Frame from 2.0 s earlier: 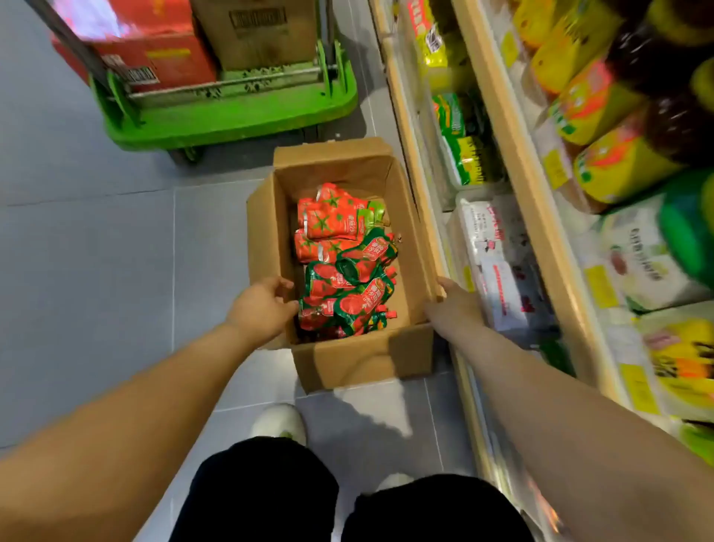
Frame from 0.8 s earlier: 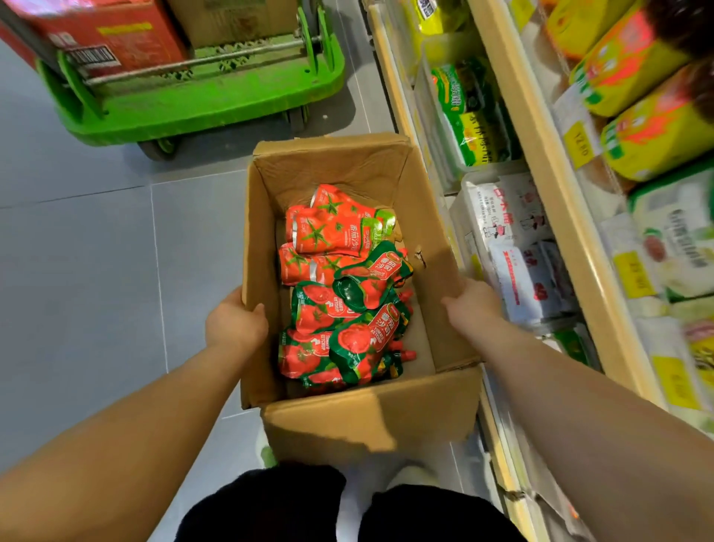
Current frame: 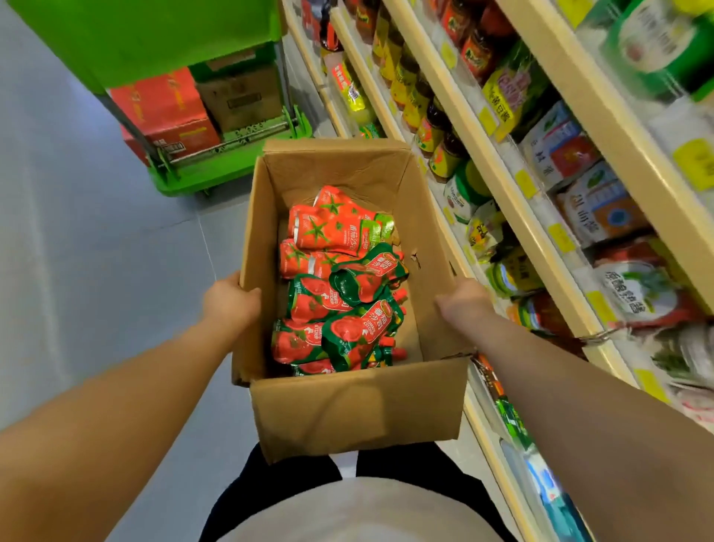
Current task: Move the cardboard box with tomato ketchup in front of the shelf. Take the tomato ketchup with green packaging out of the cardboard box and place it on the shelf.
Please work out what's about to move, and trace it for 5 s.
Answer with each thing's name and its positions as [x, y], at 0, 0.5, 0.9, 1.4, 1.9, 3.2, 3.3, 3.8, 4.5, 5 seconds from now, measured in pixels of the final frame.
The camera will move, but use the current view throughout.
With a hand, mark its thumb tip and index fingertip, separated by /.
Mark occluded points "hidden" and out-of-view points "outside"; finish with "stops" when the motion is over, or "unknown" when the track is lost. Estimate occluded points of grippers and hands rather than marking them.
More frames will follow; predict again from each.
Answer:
open cardboard box: [351, 285] [357, 389] [403, 533] outside outside outside outside [420, 483] [414, 483] [411, 462]
green ketchup pouch with red cap: [369, 274] [369, 274] [369, 274] [369, 274] [369, 274] [369, 274] [369, 274] [369, 274] [369, 274] [417, 419]
left hand: [257, 287]/[251, 279] [259, 348]/[257, 332] [317, 499]/[320, 469] outside outside outside outside [377, 529]/[372, 516] [393, 497]/[376, 485] [433, 470]/[423, 466]
right hand: [438, 294]/[445, 289] [448, 462]/[456, 454] outside outside outside outside outside [480, 498]/[483, 489] [483, 496]/[483, 481] [439, 486]/[440, 482]

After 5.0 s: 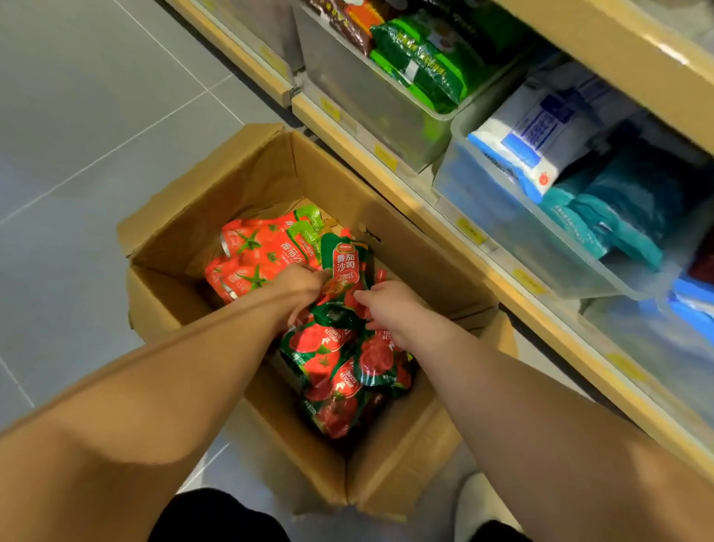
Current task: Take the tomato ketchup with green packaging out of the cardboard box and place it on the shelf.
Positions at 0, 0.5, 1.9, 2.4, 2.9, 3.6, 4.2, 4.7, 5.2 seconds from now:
green ketchup pouch with red cap: [321, 338] [321, 338] hidden hidden hidden hidden [415, 374] [376, 330] [371, 335]
left hand: [329, 268]/[318, 279] [375, 287]/[348, 287] unknown
right hand: [354, 291]/[362, 293] [366, 322]/[389, 291] unknown

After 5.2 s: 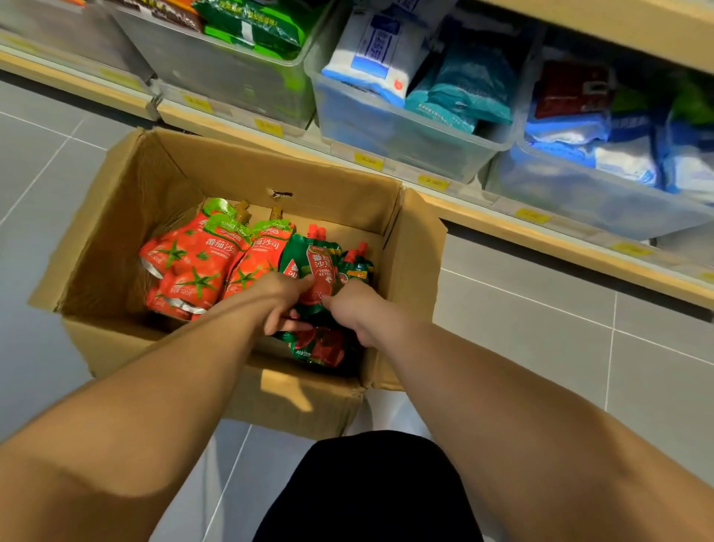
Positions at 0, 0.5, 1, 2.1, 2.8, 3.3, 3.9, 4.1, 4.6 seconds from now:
green ketchup pouch with red cap: [316, 274] [342, 228] [708, 97] outside outside outside outside stops
left hand: [318, 275]/[311, 293] [326, 264]/[321, 257] [651, 170]/[656, 135] outside outside outside outside [560, 159]/[562, 132] [304, 290]/[293, 269]
right hand: [323, 297]/[341, 292] [326, 304]/[350, 266] [613, 227]/[672, 170] outside outside outside outside [661, 193]/[645, 155] [339, 277]/[336, 264]

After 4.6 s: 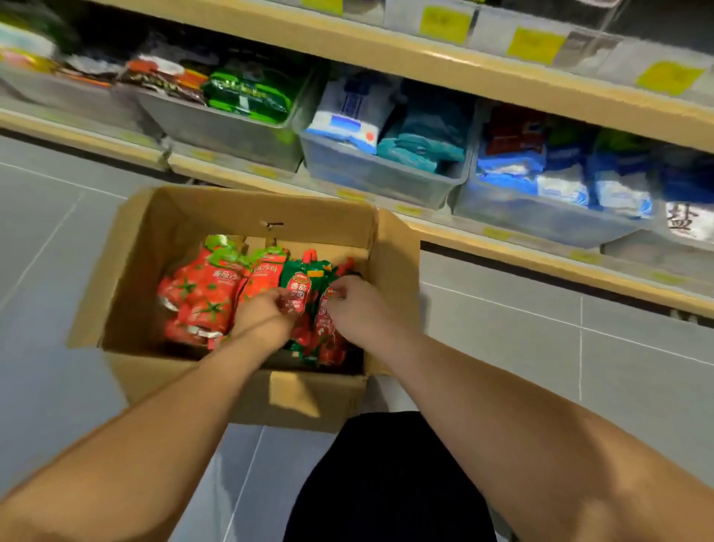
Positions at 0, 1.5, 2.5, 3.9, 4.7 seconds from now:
green ketchup pouch with red cap: [301, 296] [316, 272] outside outside outside
left hand: [301, 310]/[291, 293] [305, 320]/[298, 282] outside outside [564, 199]/[575, 162]
right hand: [329, 297]/[326, 287] [306, 292]/[311, 286] outside outside [634, 200]/[636, 178]

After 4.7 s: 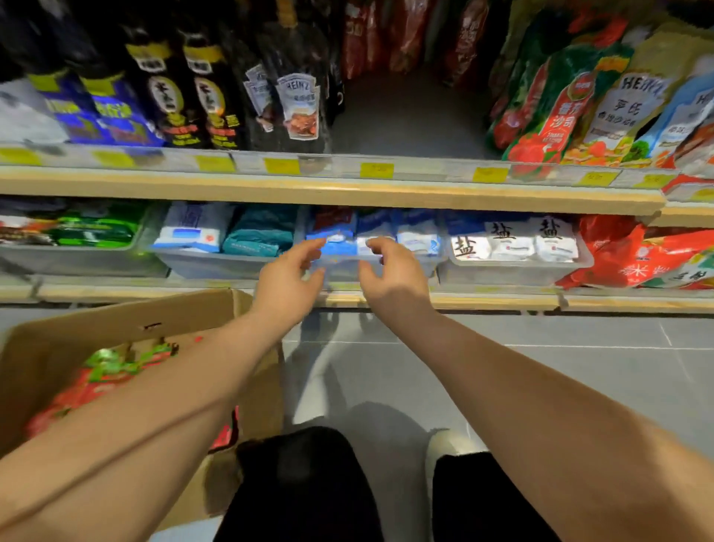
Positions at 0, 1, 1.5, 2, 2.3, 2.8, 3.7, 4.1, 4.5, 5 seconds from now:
green ketchup pouch with red cap: hidden [206, 402] [203, 403] [189, 353] [242, 280] [415, 133] [470, 96] [468, 90] [471, 77] [470, 90]
left hand: [322, 269]/[325, 241] [198, 425]/[192, 424] [201, 426]/[193, 420] [184, 395]/[182, 369] [240, 336]/[230, 310] [397, 192]/[384, 158] [451, 124]/[432, 107] [448, 140]/[447, 125] [442, 129]/[457, 115] [414, 161]/[416, 126]
right hand: [363, 261]/[369, 243] [193, 403]/[216, 396] [195, 398]/[214, 401] [182, 363]/[190, 350] [248, 351]/[266, 274] [399, 206]/[414, 164] [471, 134]/[484, 122] [480, 141]/[473, 140] unknown

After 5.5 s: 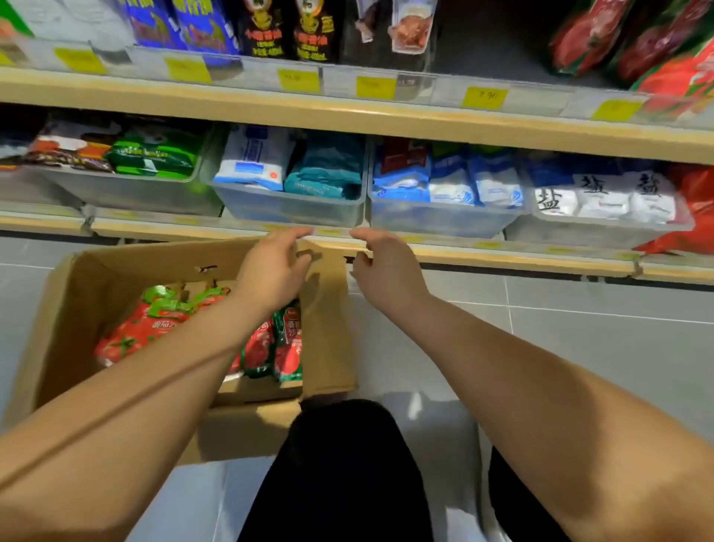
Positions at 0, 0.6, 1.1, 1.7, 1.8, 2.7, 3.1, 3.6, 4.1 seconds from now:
green ketchup pouch with red cap: [289, 341] [274, 337] [275, 346] [250, 339] [244, 335] [462, 137] [652, 16] [649, 9] outside
left hand: [307, 256]/[309, 226] [259, 366]/[261, 357] [275, 375]/[277, 359] [257, 380]/[253, 345] [251, 378]/[249, 340] [449, 201]/[436, 157] [598, 81]/[598, 41] [588, 57]/[564, 40] [572, 70]/[567, 56]
right hand: [360, 252]/[351, 229] [260, 340]/[271, 338] [267, 341]/[269, 347] [243, 334]/[259, 336] [238, 331]/[250, 332] [451, 223]/[460, 183] [602, 85]/[622, 49] [604, 66]/[617, 66] [613, 64]/[603, 68]

